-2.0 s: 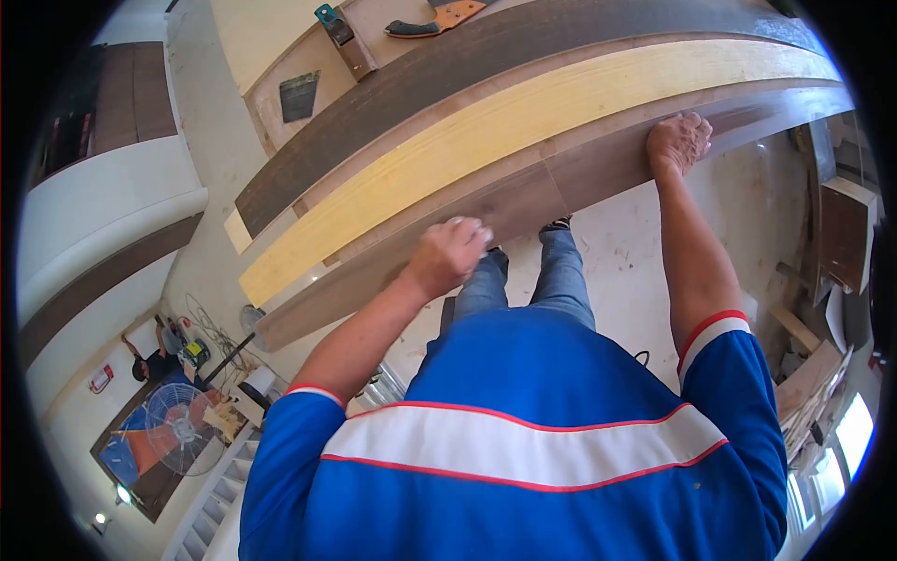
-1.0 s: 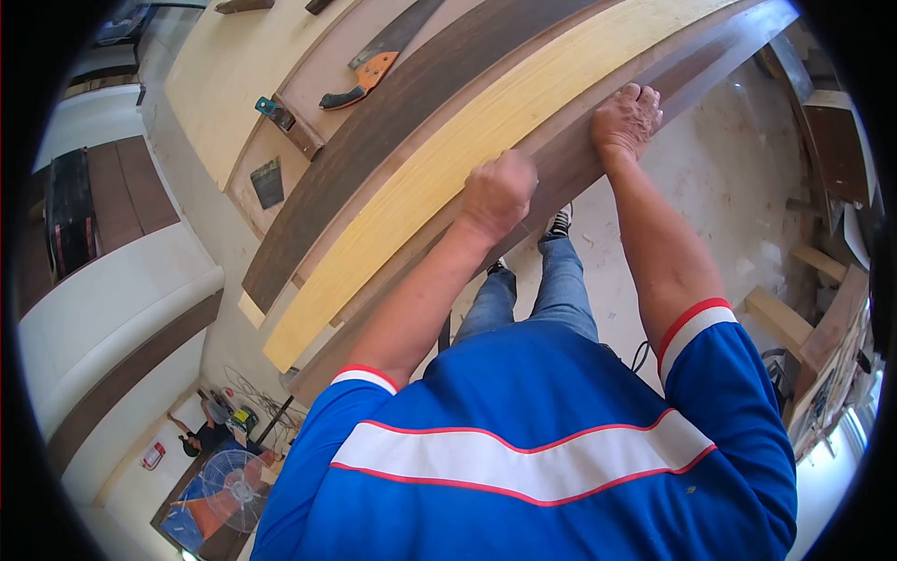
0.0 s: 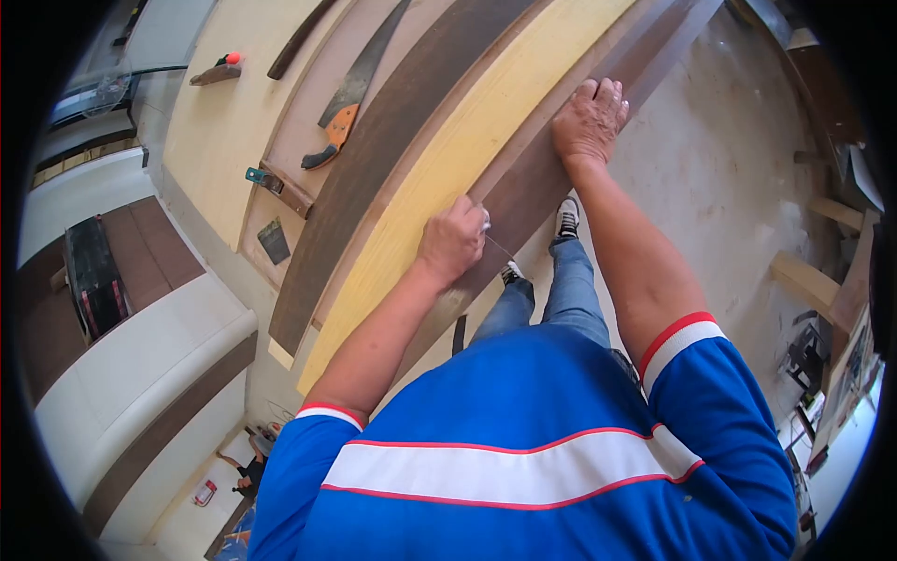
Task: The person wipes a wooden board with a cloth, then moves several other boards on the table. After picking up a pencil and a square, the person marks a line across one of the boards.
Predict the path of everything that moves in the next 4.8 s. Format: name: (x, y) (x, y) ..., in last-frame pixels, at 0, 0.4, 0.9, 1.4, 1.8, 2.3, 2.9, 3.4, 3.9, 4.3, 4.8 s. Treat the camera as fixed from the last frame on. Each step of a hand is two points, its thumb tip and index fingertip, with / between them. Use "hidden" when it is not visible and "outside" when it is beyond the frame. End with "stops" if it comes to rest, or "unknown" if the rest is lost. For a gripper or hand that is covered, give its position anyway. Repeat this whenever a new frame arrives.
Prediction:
crumpled whitish cloth: (485, 222) (497, 216) (507, 213) (507, 217) (532, 180) (647, 38) (628, 63) (638, 44) (635, 49) (608, 104) (560, 193)
left hand: (485, 225)/(486, 218) (496, 215)/(498, 208) (498, 217)/(504, 208) (505, 212)/(507, 207) (526, 182)/(534, 175) (640, 38)/(638, 38) (629, 58)/(627, 56) (631, 38)/(627, 39) (629, 49)/(626, 49) (629, 84)/(631, 81) (555, 192)/(564, 183)
right hand: (579, 98)/(594, 84) (577, 99)/(592, 83) (579, 100)/(598, 82) (578, 102)/(597, 83) (662, 177)/(677, 160) (661, 359)/(660, 364) (670, 327)/(666, 329) (666, 324)/(663, 326) (653, 339)/(649, 342) (649, 349)/(644, 353) (661, 337)/(658, 338)

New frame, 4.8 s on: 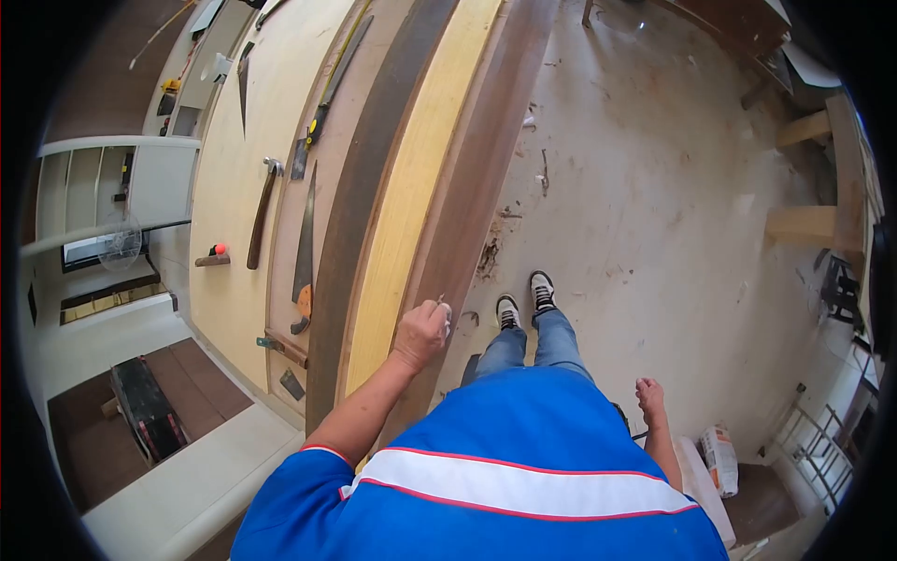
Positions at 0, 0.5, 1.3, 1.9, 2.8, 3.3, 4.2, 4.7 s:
crumpled whitish cloth: (446, 320) (476, 219) (394, 476) (374, 492) (435, 525) (402, 520) (396, 515) (397, 514)
long reddish-brown board: (455, 245) (455, 245) (455, 245) (455, 245) (455, 245) (461, 334) (444, 350) (437, 366)
left hand: (443, 319)/(445, 311) (469, 209)/(468, 209) (387, 478)/(390, 478) (374, 488)/(376, 488) (427, 530)/(423, 533) (398, 519)/(379, 515) (393, 513)/(375, 508) (392, 513)/(374, 506)
right hand: (636, 379)/(636, 380) (641, 342)/(645, 340) (449, 304)/(441, 274) (463, 284)/(454, 249) (508, 282)/(511, 261) (491, 300)/(494, 278) (475, 282)/(480, 269) (463, 279)/(472, 269)

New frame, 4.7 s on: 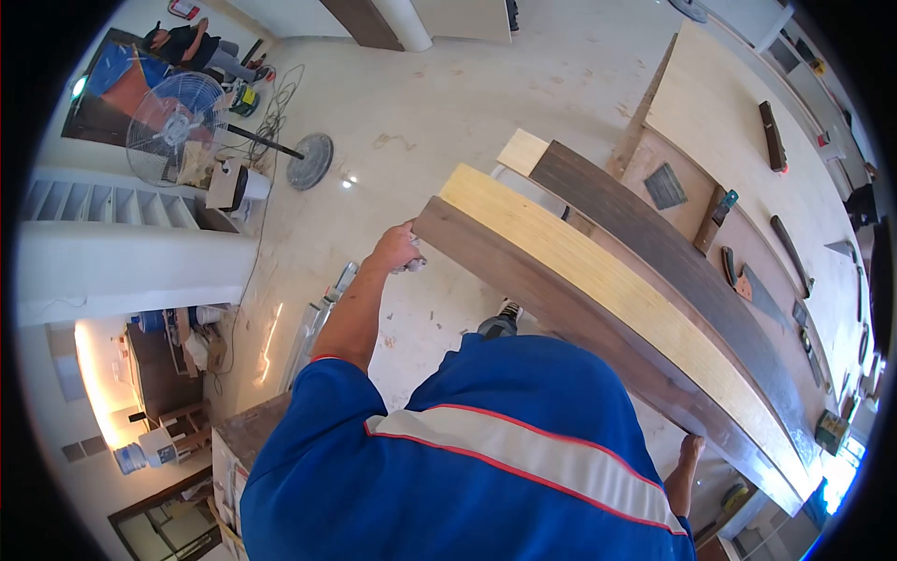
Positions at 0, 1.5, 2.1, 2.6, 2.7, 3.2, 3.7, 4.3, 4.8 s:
crumpled whitish cloth: (413, 261) (417, 266) (434, 346) (441, 349) (434, 329) (477, 338) (527, 338) (518, 352) (512, 362)
long reddish-brown board: (596, 334) (602, 340) (558, 303) stops
left hand: (416, 254)/(421, 218) (416, 258)/(412, 223) (432, 337)/(422, 340) (433, 345)/(431, 345) (427, 325)/(426, 324) (479, 326)/(488, 326) (419, 274)/(423, 280) (454, 154)/(459, 163) (436, 160)/(449, 168)
right hand: (696, 433)/(692, 432) (692, 435)/(691, 435) (661, 401)/(661, 405) (643, 387)/(643, 398) (642, 387)/(641, 399) (548, 347)/(550, 348) (526, 342)/(526, 347) (545, 414)/(544, 421) (534, 416)/(531, 424)

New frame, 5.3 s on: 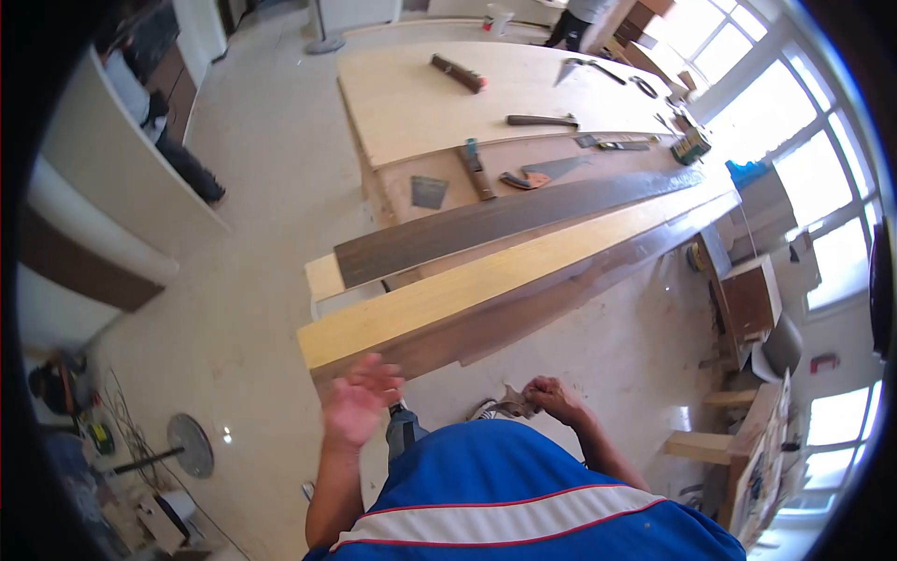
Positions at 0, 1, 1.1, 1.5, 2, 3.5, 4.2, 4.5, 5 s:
crumpled whitish cloth: (516, 403) (641, 372) (665, 359) (685, 333) (705, 301) (651, 144) stops
long reddish-brown board: (540, 306) (540, 306) (540, 306) (540, 306) (540, 306) (540, 306) (688, 224) (687, 223) (697, 219)
left hand: (339, 382)/(374, 357) (676, 368)/(675, 369) (679, 357)/(674, 353) (697, 321)/(701, 323) (720, 284)/(719, 284) (703, 231)/(703, 231) (689, 241)/(687, 240) stops
right hand: (527, 395)/(523, 397) (682, 366)/(668, 359) (687, 349)/(681, 343) (701, 319)/(699, 315) (725, 299)/(712, 296) (720, 229)/(716, 229) (711, 223)/(708, 223) (710, 222)/(707, 223) (725, 209)/(722, 214)

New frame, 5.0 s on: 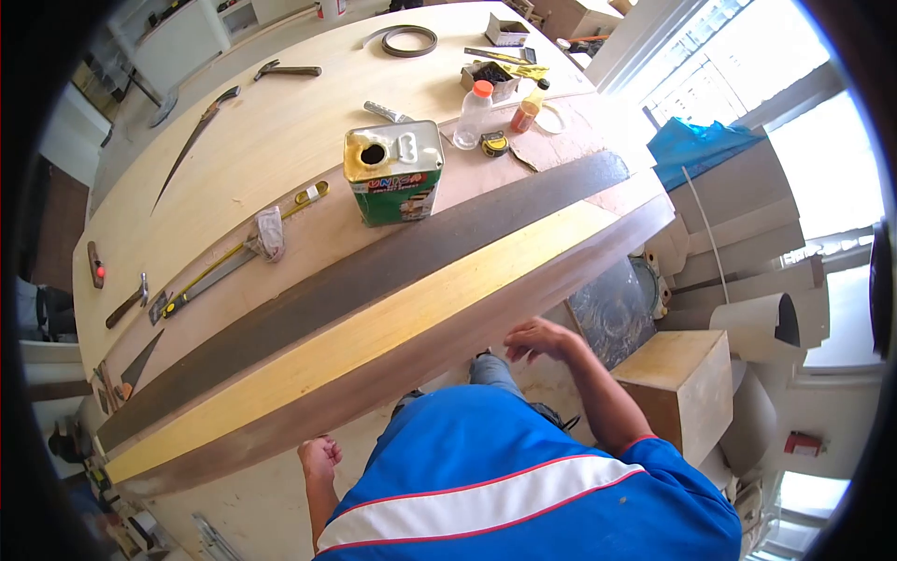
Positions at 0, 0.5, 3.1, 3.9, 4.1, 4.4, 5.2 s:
black and yellow try square: (502, 56) (502, 56) (222, 519) (183, 552) (155, 537) (129, 517) (131, 495)
left hand: (326, 444)/(326, 438) (425, 467)/(424, 471) unknown
right hand: (508, 340)/(507, 346) (556, 87)/(555, 89) (192, 520)/(227, 541) (173, 560)/(182, 556) (151, 545)/(157, 542) (130, 529)/(133, 524) (135, 504)/(138, 501)

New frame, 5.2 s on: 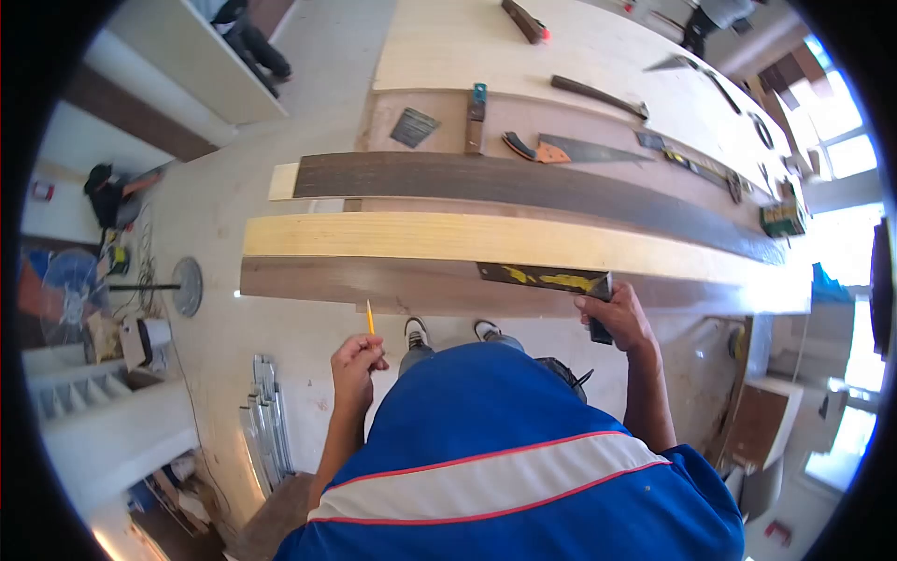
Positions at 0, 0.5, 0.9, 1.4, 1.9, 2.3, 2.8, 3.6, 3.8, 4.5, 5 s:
black and yellow try square: (558, 280) (621, 279) (595, 260) (588, 261) (671, 264) (595, 286) (587, 277) stops
yellow pencil: (370, 321) (460, 266) (512, 307) (518, 320) (522, 332) (561, 345) (568, 328) hidden hidden (570, 330) (572, 327)
left hand: (376, 348)/(378, 338) (455, 298)/(462, 293) (523, 329)/(523, 324) (533, 342)/(532, 333) (530, 355)/(531, 348) (564, 356)/(564, 358) (569, 329)/(570, 334) (571, 321)/(572, 327) stops
right hand: (578, 301)/(580, 297) (644, 277)/(644, 263) (610, 234)/(602, 214) (611, 233)/(609, 212) (670, 307)/(676, 299) (598, 337)/(594, 329) (598, 334)/(588, 323) (600, 331)/(594, 308) stops

